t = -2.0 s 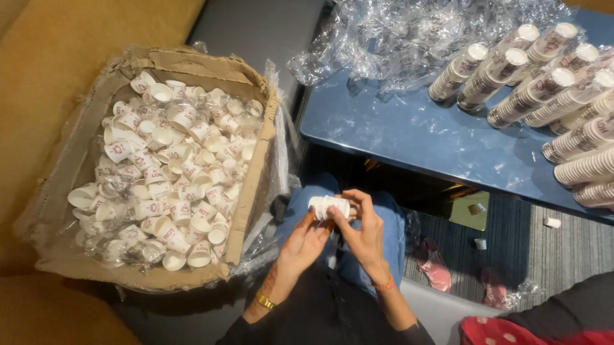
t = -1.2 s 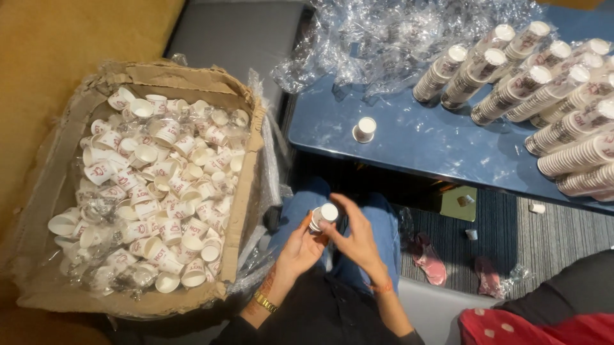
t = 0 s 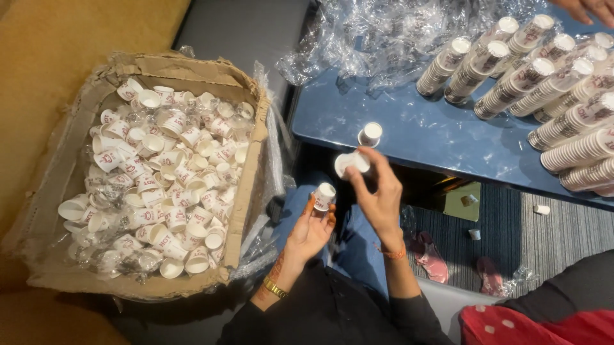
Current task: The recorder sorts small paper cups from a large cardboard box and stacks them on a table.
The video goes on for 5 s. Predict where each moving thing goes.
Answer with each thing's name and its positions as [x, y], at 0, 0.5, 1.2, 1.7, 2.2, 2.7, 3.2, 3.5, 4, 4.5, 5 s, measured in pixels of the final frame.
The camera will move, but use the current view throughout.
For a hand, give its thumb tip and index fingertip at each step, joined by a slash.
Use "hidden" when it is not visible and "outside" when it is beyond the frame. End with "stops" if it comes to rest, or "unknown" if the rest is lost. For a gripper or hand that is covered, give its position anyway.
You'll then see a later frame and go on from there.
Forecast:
small stack of white paper cups: [324, 196] [325, 204] [364, 109] [360, 112] [360, 112] [360, 112] [360, 112] hidden hidden hidden hidden
white paper cup: [352, 165] [366, 118] hidden hidden hidden hidden hidden hidden hidden hidden hidden
small stack of white paper cups: hidden hidden hidden hidden [173, 117] [305, 223] [308, 216] [317, 220] [328, 217] [321, 217] [332, 211]
white paper cup: hidden hidden hidden hidden hidden hidden [379, 143] [361, 111] [361, 111] hidden hidden
white paper cup: hidden hidden hidden hidden hidden hidden hidden hidden [346, 206] [365, 112] [365, 112]
left hand: [311, 199]/[325, 197] [313, 204]/[327, 202] [311, 205]/[325, 206] [174, 138]/[175, 134] [178, 116]/[165, 110] [295, 218]/[292, 213] [294, 206]/[294, 201] [302, 208]/[304, 204] [321, 205]/[326, 205] [300, 211]/[313, 207] [318, 211]/[321, 204]
right hand: [344, 173]/[352, 150] [352, 139]/[377, 115] [356, 121]/[380, 91] [352, 233]/[366, 215] [375, 211]/[387, 196] [312, 235]/[319, 200] [374, 146]/[392, 126] [346, 128]/[381, 96] [337, 215]/[347, 193] [352, 129]/[381, 107] [331, 205]/[346, 186]

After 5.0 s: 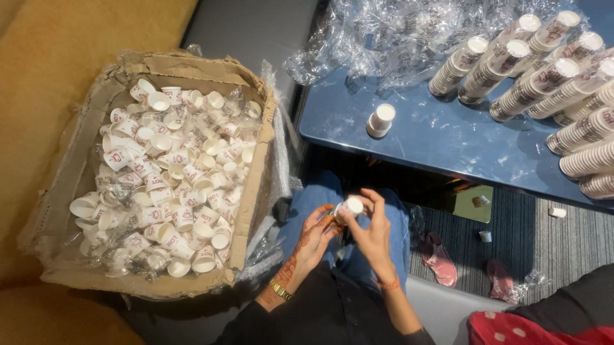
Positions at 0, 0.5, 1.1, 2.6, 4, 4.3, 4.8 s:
small stack of white paper cups: [343, 214] [336, 222] [383, 163] [388, 114] [388, 114] [388, 114] hidden
white paper cup: [352, 208] [386, 112] [384, 113] hidden hidden hidden hidden
white paper cup: hidden hidden hidden hidden [342, 218] [411, 141] [379, 118]
white paper cup: hidden hidden hidden hidden [325, 211] [306, 203] [330, 218]
white paper cup: hidden hidden hidden hidden [322, 232] [310, 220] [324, 241]
left hand: [330, 213]/[333, 207] [325, 218]/[332, 213] [325, 211]/[335, 205] [220, 161]/[197, 140] [316, 216]/[331, 213] [291, 203]/[315, 200] [313, 217]/[330, 216]
right hand: [344, 210]/[361, 190] [374, 118]/[396, 103] [374, 167]/[397, 148] [365, 222]/[367, 216] [341, 221]/[340, 204] [404, 142]/[431, 129] [334, 217]/[350, 184]

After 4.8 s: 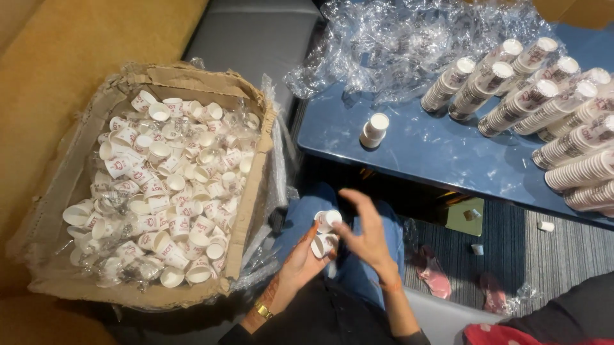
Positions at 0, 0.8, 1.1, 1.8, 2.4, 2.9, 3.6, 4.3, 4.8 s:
white paper cup: [329, 220] [382, 116] [382, 116] hidden hidden hidden hidden hidden hidden
white paper cup: [322, 245] [320, 220] [341, 126] [387, 124] [387, 124] [387, 124] hidden hidden hidden
white paper cup: hidden hidden hidden hidden hidden [196, 184] [381, 112] [395, 125] [395, 125]
left hand: [312, 222]/[329, 222] [314, 208]/[324, 208] [346, 124]/[330, 105] [390, 169]/[352, 134] [203, 182]/[198, 168] [206, 186]/[204, 177] [400, 120]/[378, 100] [284, 187]/[267, 163] [202, 223]/[197, 202]
right hand: [333, 220]/[349, 188] [369, 186]/[401, 174] [363, 235]/[379, 221] [361, 246]/[373, 230] [359, 247]/[369, 234] [365, 244]/[372, 230] [353, 240]/[355, 229] [352, 240]/[355, 230] [351, 243]/[353, 233]

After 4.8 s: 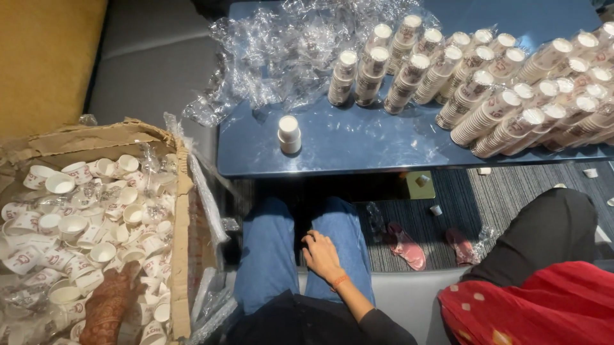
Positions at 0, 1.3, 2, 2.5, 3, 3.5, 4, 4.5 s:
white paper cup: hidden [269, 248] [295, 252] [298, 249] [309, 146] [286, 125] [286, 125] hidden
white paper cup: hidden [268, 275] [290, 280] [290, 280] [278, 260] [272, 250] [285, 215] [284, 120]
left hand: [145, 288]/[133, 267] [267, 258]/[265, 237] [292, 263]/[284, 238] [290, 260]/[295, 254] [268, 251]/[278, 244] [257, 247]/[266, 233] [260, 242]/[275, 227] [246, 244]/[263, 235]
right hand: [305, 249]/[304, 239] [272, 264]/[272, 234] [295, 261]/[294, 244] [297, 257]/[303, 238] [303, 155]/[322, 132] [285, 166]/[310, 139] [279, 223]/[283, 198] [270, 129]/[289, 96]

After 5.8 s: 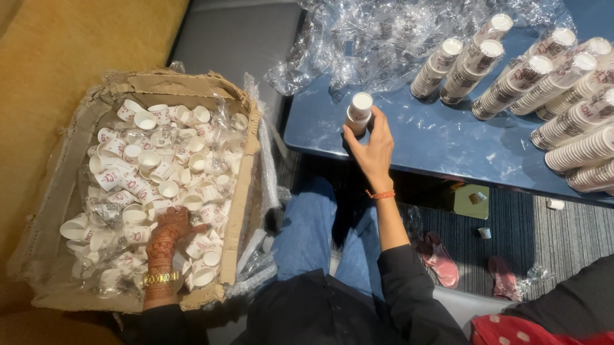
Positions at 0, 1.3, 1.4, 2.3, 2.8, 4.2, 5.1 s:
white paper cup: hidden hidden hidden hidden hidden [354, 93] [361, 109]
left hand: [212, 227]/[184, 211] [207, 238]/[194, 208] [210, 239]/[196, 212] [184, 209]/[164, 195] [197, 226]/[190, 202] [374, 94]/[346, 81] [184, 225]/[155, 209]

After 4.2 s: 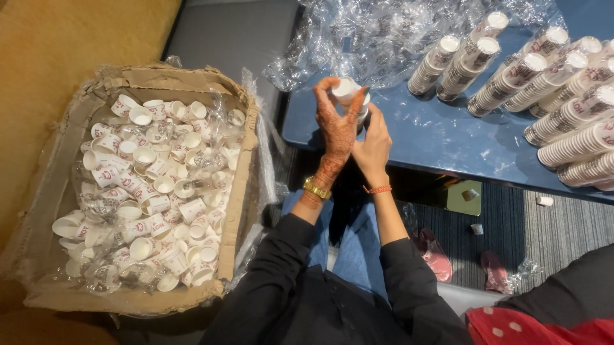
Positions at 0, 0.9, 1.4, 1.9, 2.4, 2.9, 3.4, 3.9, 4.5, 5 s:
white paper cup: [346, 91] [354, 107] stops
handful of white paper cups: hidden hidden hidden hidden hidden [152, 203] [255, 203] [308, 206] [316, 224] [316, 230]
left hand: [367, 92]/[338, 79] [176, 226]/[146, 210] [130, 275]/[152, 251] [181, 282]/[161, 271] [166, 245]/[146, 239] [157, 210]/[136, 202] [238, 211]/[248, 190] [287, 206]/[299, 198] [310, 225]/[312, 216] [316, 227]/[323, 218]
right hand: [343, 123]/[368, 103] [338, 128]/[362, 109] [337, 127]/[360, 108] [337, 129]/[361, 109] [337, 129]/[360, 109] [337, 128]/[361, 107] [337, 174]/[375, 144] [319, 222]/[330, 193] [334, 221]/[343, 196] [327, 230]/[332, 202]

